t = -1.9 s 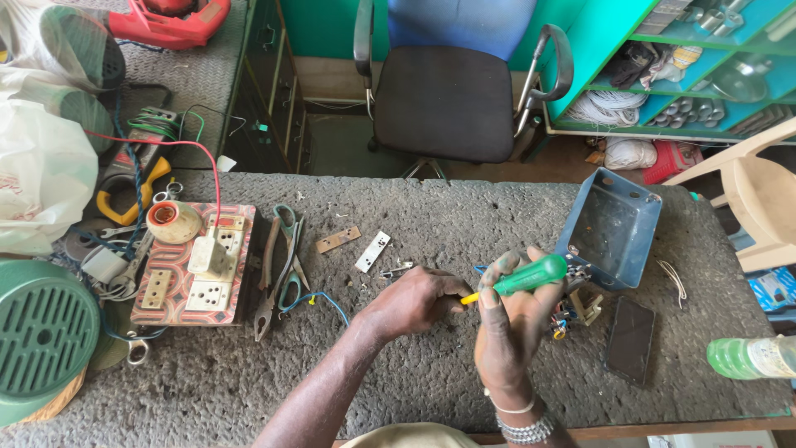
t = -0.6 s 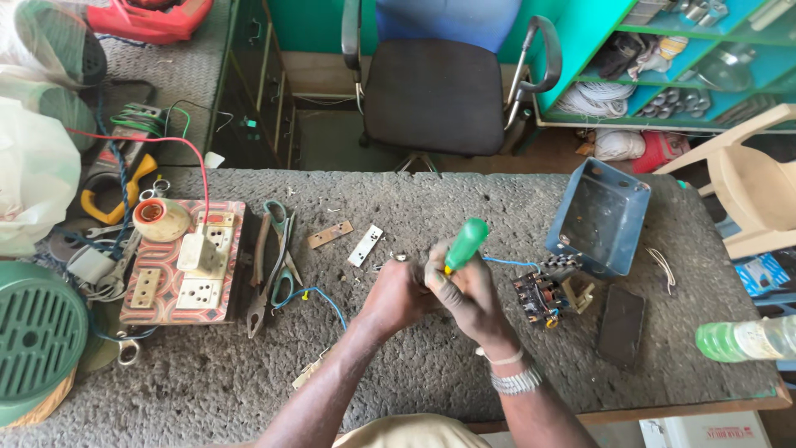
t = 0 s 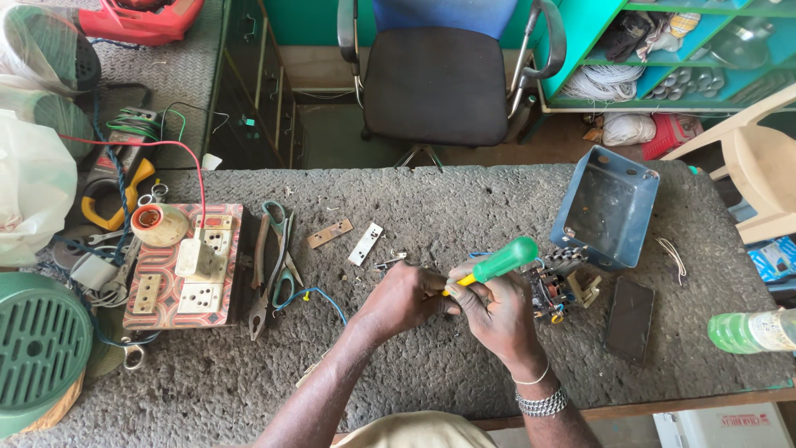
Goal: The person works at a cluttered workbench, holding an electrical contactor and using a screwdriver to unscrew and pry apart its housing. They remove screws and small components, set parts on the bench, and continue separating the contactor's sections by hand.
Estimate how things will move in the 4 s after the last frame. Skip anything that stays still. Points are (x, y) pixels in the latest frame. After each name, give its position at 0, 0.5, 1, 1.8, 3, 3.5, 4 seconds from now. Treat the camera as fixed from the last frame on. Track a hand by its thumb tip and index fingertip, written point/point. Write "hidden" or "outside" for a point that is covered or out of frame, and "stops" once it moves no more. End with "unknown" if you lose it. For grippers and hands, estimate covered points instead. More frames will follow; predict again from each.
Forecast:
green-handled screwdriver with yellow shaft: (475, 276) (486, 281) (491, 285) (488, 294) (497, 294) (479, 309) (484, 306)
left hand: (455, 309)/(451, 294) (453, 311)/(454, 296) (452, 310)/(455, 299) (443, 314)/(455, 301) (478, 312)/(485, 295) (476, 321)/(477, 311) (464, 320)/(472, 303)
right hand: (450, 285)/(457, 275) (453, 286)/(467, 280) (457, 290)/(471, 282) (464, 302)/(461, 291) (537, 284)/(542, 271) (549, 315)/(545, 321) (529, 296)/(518, 297)

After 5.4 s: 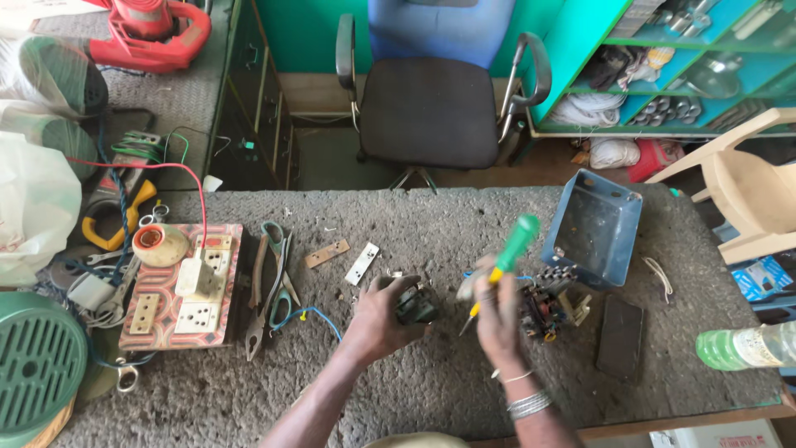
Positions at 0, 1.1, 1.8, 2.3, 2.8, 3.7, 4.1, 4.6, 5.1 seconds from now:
green-handled screwdriver with yellow shaft: (495, 275) (446, 319) (458, 308) (462, 298) (470, 287) (451, 304) stops
black ribbed contactor housing: (417, 305) (400, 317) (401, 317) (360, 315) (189, 410) hidden hidden (168, 399) (168, 399)
grey contactor section with metal contacts: (566, 292) (566, 292) (566, 292) (566, 292) (566, 292) (564, 289) (566, 290) (485, 308) (432, 305)
left hand: (422, 333)/(414, 276) (364, 306)/(406, 300) (362, 308)/(401, 301) (331, 321)/(354, 298) (147, 420)/(162, 409) unknown
right hand: (483, 279)/(478, 266) (476, 337)/(466, 318) (483, 332)/(480, 313) (483, 332)/(486, 313) (490, 324)/(491, 307) (560, 308)/(562, 298) (554, 310)/(559, 301) (473, 339)/(473, 312) (437, 333)/(427, 320)

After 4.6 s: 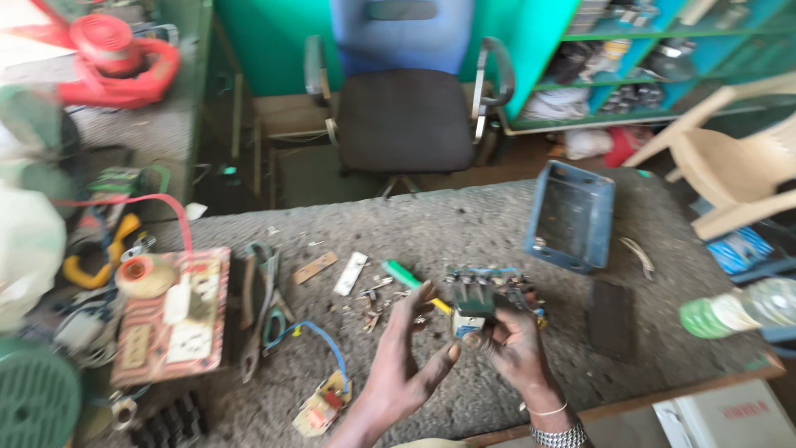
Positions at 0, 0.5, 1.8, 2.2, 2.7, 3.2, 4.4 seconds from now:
grey contactor section with metal contacts: (474, 302) (426, 305) (380, 307) (384, 321) (376, 345) (367, 332) (387, 350)
beige and red plate with blue wire: (322, 404) (322, 404) (322, 404) (308, 416) (443, 269) (444, 254) (448, 255)
left hand: (451, 351)/(423, 286) (417, 329)/(416, 298) (403, 323)/(375, 278) (413, 333)/(378, 292) (405, 358)/(372, 315) (394, 344)/(365, 309) (375, 341)/(380, 322)
right hand: (469, 336)/(466, 310) (433, 334)/(422, 323) (355, 405)/(351, 373) (354, 416)/(345, 390) (443, 282)/(453, 255) (440, 263)/(459, 232) (391, 322)/(390, 322)

